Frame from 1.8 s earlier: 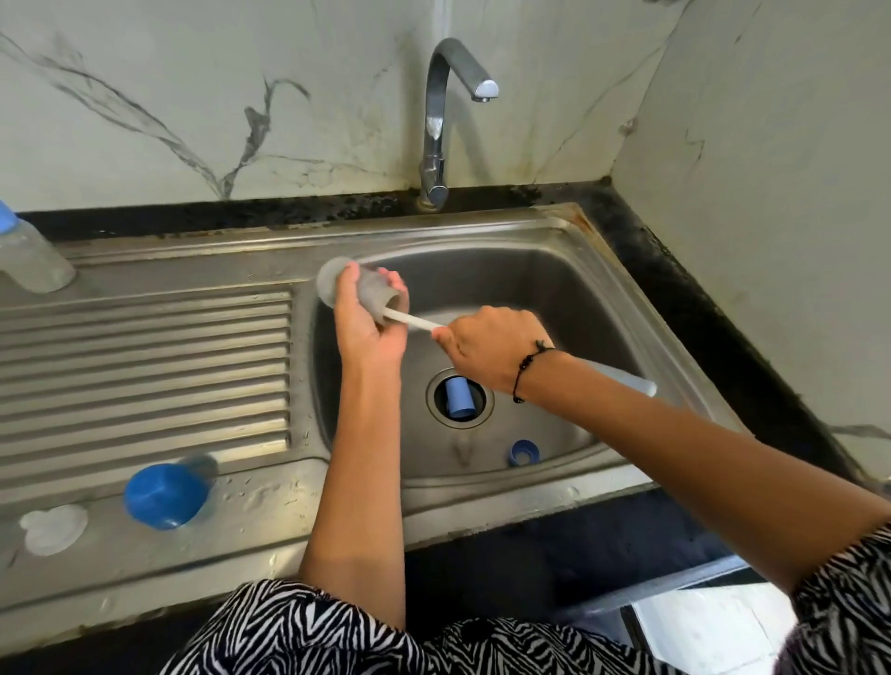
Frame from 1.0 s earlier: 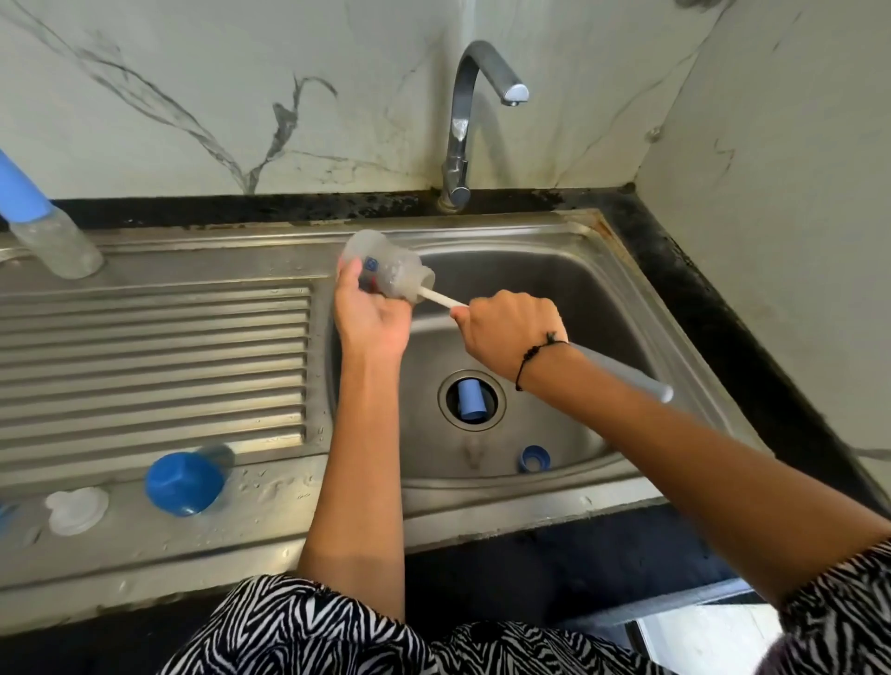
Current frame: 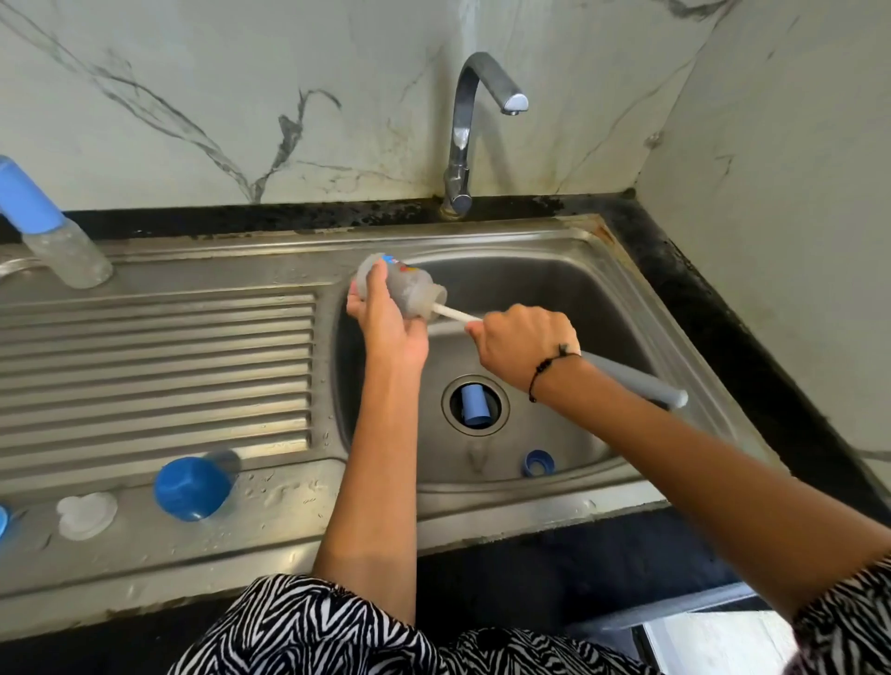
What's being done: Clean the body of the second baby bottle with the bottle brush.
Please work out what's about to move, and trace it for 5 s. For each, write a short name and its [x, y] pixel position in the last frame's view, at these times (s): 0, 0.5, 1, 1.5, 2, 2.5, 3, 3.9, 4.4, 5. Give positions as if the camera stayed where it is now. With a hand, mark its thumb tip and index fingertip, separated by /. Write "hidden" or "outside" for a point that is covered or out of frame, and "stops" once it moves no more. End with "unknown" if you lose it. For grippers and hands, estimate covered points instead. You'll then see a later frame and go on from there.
clear baby bottle body with blue print: [401, 287] [372, 298] [372, 279] [374, 292] [367, 296] [381, 277] [401, 285] [370, 277] [365, 279] [356, 273]
bottle brush with gray handle: [472, 320] [441, 314] [455, 322] [439, 322] [453, 350] [454, 331] [463, 318] [450, 330] [445, 333] [436, 325]
left hand: [390, 263]/[376, 267] [366, 267]/[367, 275] [378, 259]/[343, 266] [382, 270]/[341, 282] [359, 273]/[385, 263] [370, 274]/[374, 266] [386, 274]/[369, 273] [367, 247]/[379, 252] [351, 246]/[370, 246] [339, 242]/[360, 238]
right hand: [465, 312]/[488, 329] [480, 328]/[455, 311] [468, 320]/[433, 308] [460, 328]/[435, 305] [464, 357]/[471, 375] [462, 334]/[455, 360] [471, 316]/[475, 328] [452, 326]/[473, 356] [445, 330]/[467, 361] [435, 323]/[457, 354]

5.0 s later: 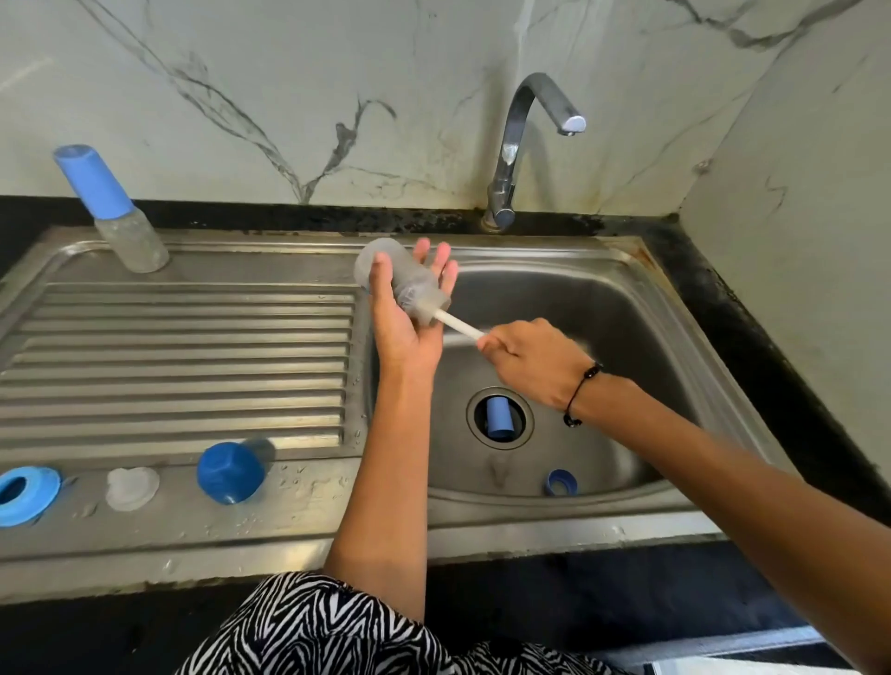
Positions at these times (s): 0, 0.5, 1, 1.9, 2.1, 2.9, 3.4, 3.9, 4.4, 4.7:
clear baby bottle body with blue print: [402, 278] [401, 287] [413, 280] [415, 270] [408, 277] [418, 303] [370, 294] [372, 295] [366, 300] [380, 290]
bottle brush with gray handle: [477, 335] [462, 323] [474, 311] [473, 318] [463, 317] [505, 335] [532, 333] [448, 323] [464, 370] [463, 331]
left hand: [391, 248]/[408, 245] [388, 252]/[395, 264] [399, 245]/[418, 260] [406, 245]/[396, 261] [413, 256]/[380, 271] [408, 274]/[396, 290] [377, 272]/[368, 283] [382, 270]/[356, 304] [391, 281]/[342, 300] [410, 276]/[360, 287]
right hand: [477, 334]/[496, 366] [461, 317]/[475, 342] [488, 316]/[472, 284] [476, 319]/[467, 310] [489, 324]/[475, 305] [557, 349]/[532, 326] [539, 327]/[515, 289] [469, 349]/[451, 292] [487, 398]/[462, 342] [483, 358]/[468, 309]

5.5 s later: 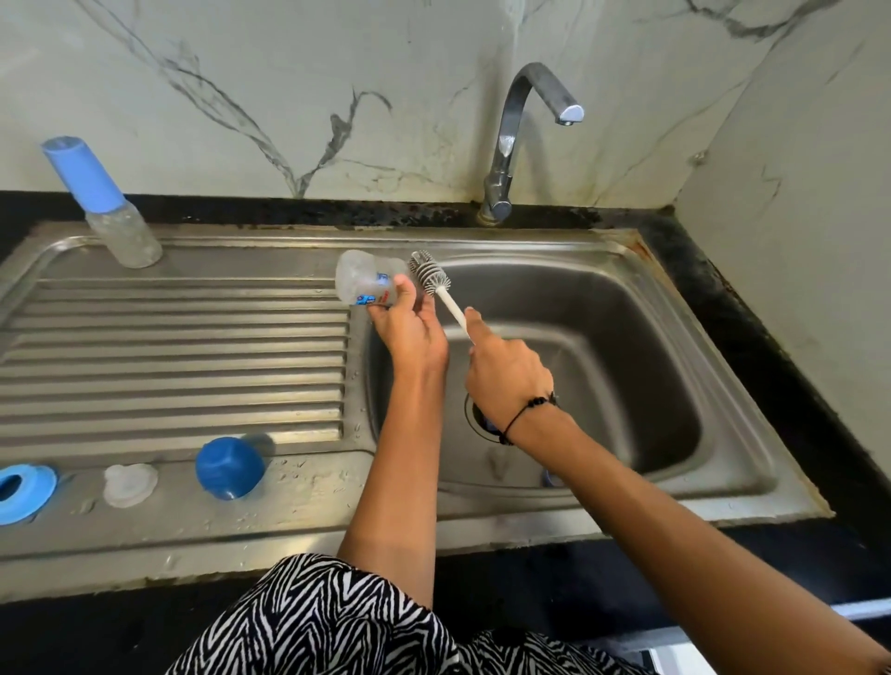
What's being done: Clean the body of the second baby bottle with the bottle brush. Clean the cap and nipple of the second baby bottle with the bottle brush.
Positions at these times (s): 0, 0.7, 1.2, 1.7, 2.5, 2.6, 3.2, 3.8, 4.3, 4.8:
clear baby bottle body with blue print: [373, 280] [388, 275] [385, 277] [387, 266] [400, 266] [410, 258] [405, 270] [416, 288] [438, 366] [429, 401]
bottle brush with gray handle: [464, 323] [476, 326] [478, 341] [482, 334] [489, 329] [495, 315] [495, 324] [522, 353] [536, 387] [526, 396]
left hand: [409, 276]/[385, 268] [417, 283]/[402, 277] [426, 287]/[398, 289] [415, 282]/[406, 278] [438, 277]/[441, 276] [445, 276]/[453, 271] [435, 282]/[444, 276] [422, 290]/[456, 286] [463, 387]/[448, 390] [433, 427]/[429, 430]
right hand: [479, 347]/[468, 299] [500, 356]/[482, 306] [500, 373]/[480, 317] [503, 356]/[482, 314] [506, 357]/[493, 308] [512, 340]/[500, 296] [512, 341]/[496, 300] [532, 357]/[507, 357] [545, 389]/[531, 396] [534, 399]/[521, 402]

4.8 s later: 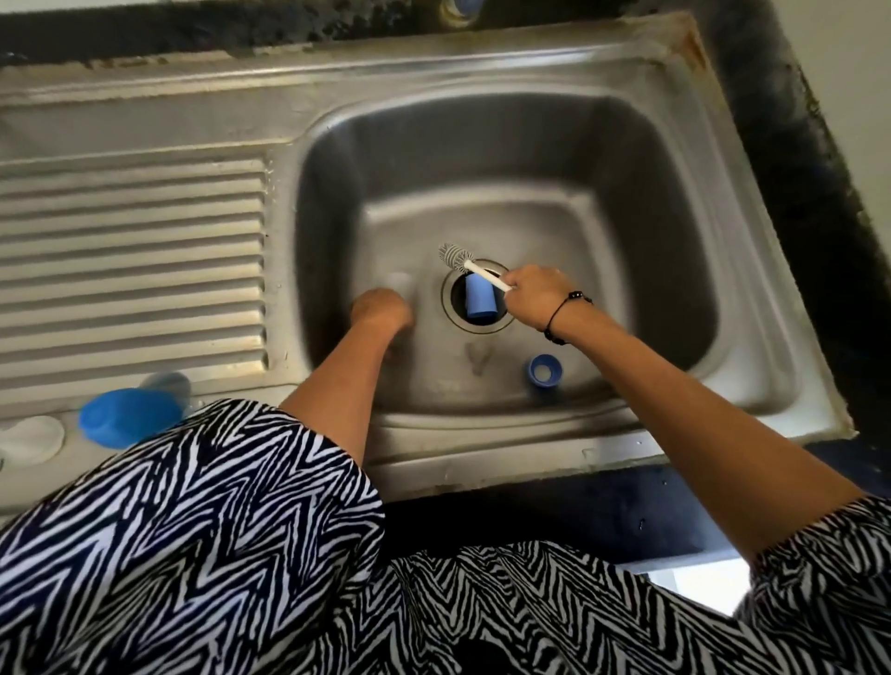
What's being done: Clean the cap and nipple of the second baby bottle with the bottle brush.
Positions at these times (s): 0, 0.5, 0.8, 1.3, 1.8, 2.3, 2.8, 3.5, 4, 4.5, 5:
clear baby bottle body with blue print: [398, 290] [454, 316] stops
bottle brush with gray handle: [507, 287] [535, 278] [553, 279] [554, 254] [503, 275] [474, 213] [456, 255] [452, 263] [463, 236] [486, 237] [457, 249]
small blue bottle screw ring: [544, 372] [544, 372] [542, 353] [538, 318] [382, 238] [392, 173] [360, 220] [355, 222] [371, 179] [414, 186] [365, 202]
left hand: [399, 325]/[396, 328] [518, 325]/[517, 311] [571, 349]/[567, 342] [555, 296]/[547, 307] [380, 222]/[395, 228] [391, 141]/[408, 155] [319, 153]/[360, 176] [288, 188]/[344, 149] [301, 179]/[369, 155] [343, 160]/[398, 165] [303, 182]/[353, 164]
right hand: [515, 291]/[502, 293] [539, 286]/[528, 287] [557, 284]/[544, 279] [562, 262]/[541, 249] [511, 278]/[480, 253] [486, 219]/[459, 200] [468, 255]/[461, 262] [454, 263]/[454, 273] [470, 238]/[456, 251] [495, 238]/[496, 263] [463, 250]/[467, 250]

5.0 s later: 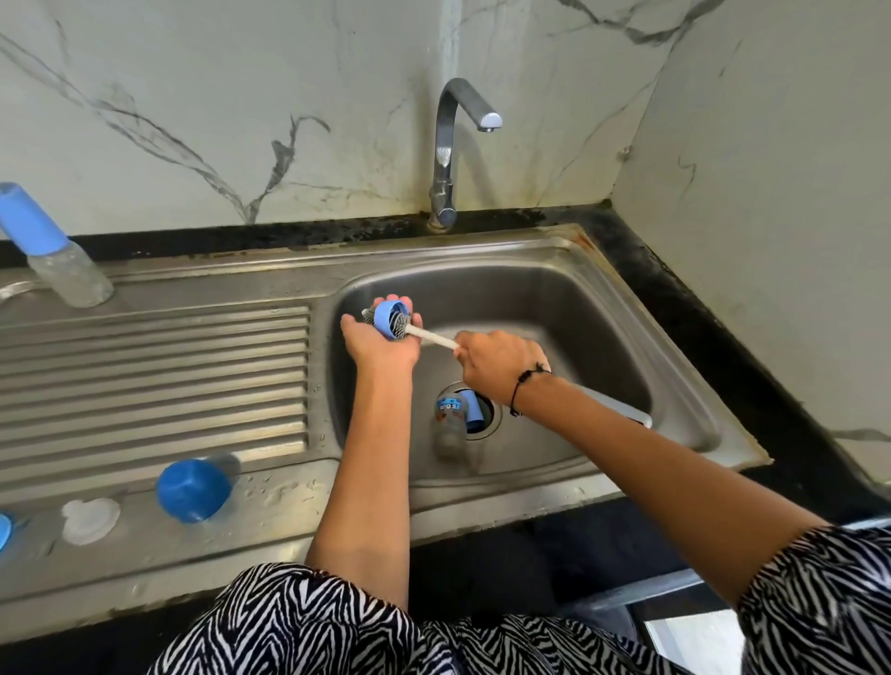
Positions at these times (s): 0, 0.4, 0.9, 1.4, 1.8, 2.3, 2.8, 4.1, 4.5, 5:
bottle brush with gray handle: [455, 345] [440, 358] [461, 328] [455, 336] [448, 346] [445, 322] [447, 330] [478, 328] [484, 339] [472, 323]
small blue bottle screw ring: [391, 319] [372, 327] [404, 301] [400, 305] [374, 331] [388, 292] [391, 311] [371, 322] [377, 310] [389, 308]
left hand: [347, 311]/[385, 296] [328, 307]/[377, 291] [358, 284]/[391, 288] [382, 296]/[396, 288] [384, 316]/[389, 323] [380, 271]/[397, 278] [387, 299]/[396, 306] [352, 294]/[372, 302] [353, 300]/[375, 308] [377, 296]/[401, 292]
right hand: [460, 343]/[461, 348] [450, 352]/[440, 374] [465, 328]/[463, 339] [457, 336]/[461, 344] [485, 362]/[477, 352] [457, 321]/[450, 326] [469, 324]/[464, 330] [489, 338]/[496, 335] [485, 330]/[496, 339] [480, 319]/[486, 324]

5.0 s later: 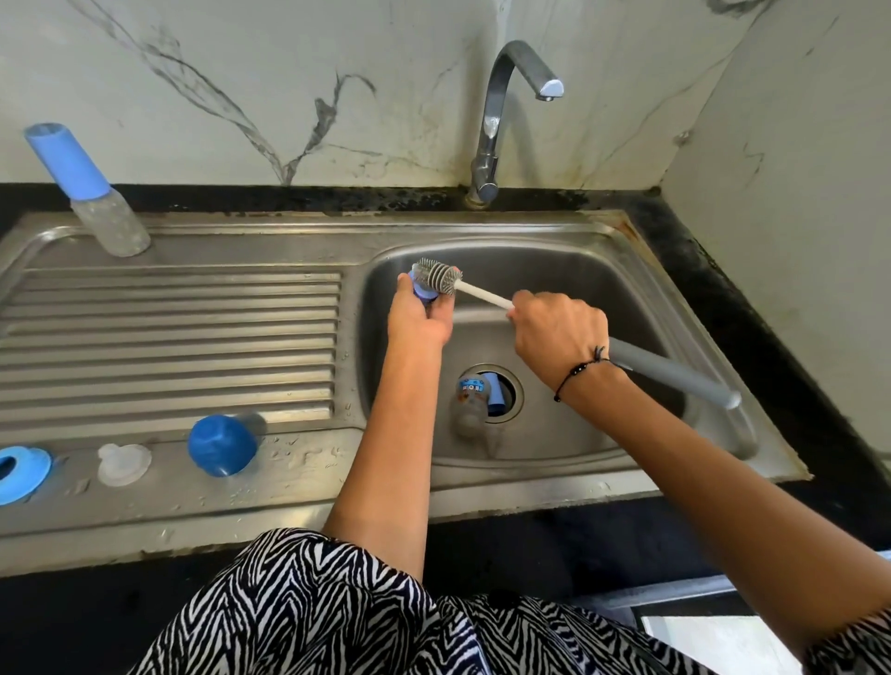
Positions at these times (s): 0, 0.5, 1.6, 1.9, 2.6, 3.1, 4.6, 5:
bottle brush with gray handle: [510, 305] [494, 305] [503, 332] [513, 334] [528, 366] [532, 368] [510, 324] [503, 307]
small blue bottle screw ring: [423, 283] [428, 275] [423, 292] [427, 323] hidden hidden hidden hidden
clear bottle nipple: [493, 441] [493, 441] [493, 441] [493, 441] [493, 441] [493, 441] [441, 315] [437, 284]
left hand: [413, 269]/[436, 267] [421, 259]/[442, 259] [422, 283]/[430, 278] [423, 317]/[432, 310] [434, 412]/[428, 381] [479, 386]/[486, 376] [430, 305]/[453, 303] [432, 278]/[447, 268]
right hand: [518, 302]/[523, 308] [500, 303]/[509, 314] [514, 336]/[516, 341] [522, 333]/[523, 345] [535, 365]/[543, 373] [541, 365]/[546, 370] [540, 322]/[530, 326] [517, 315]/[520, 319]

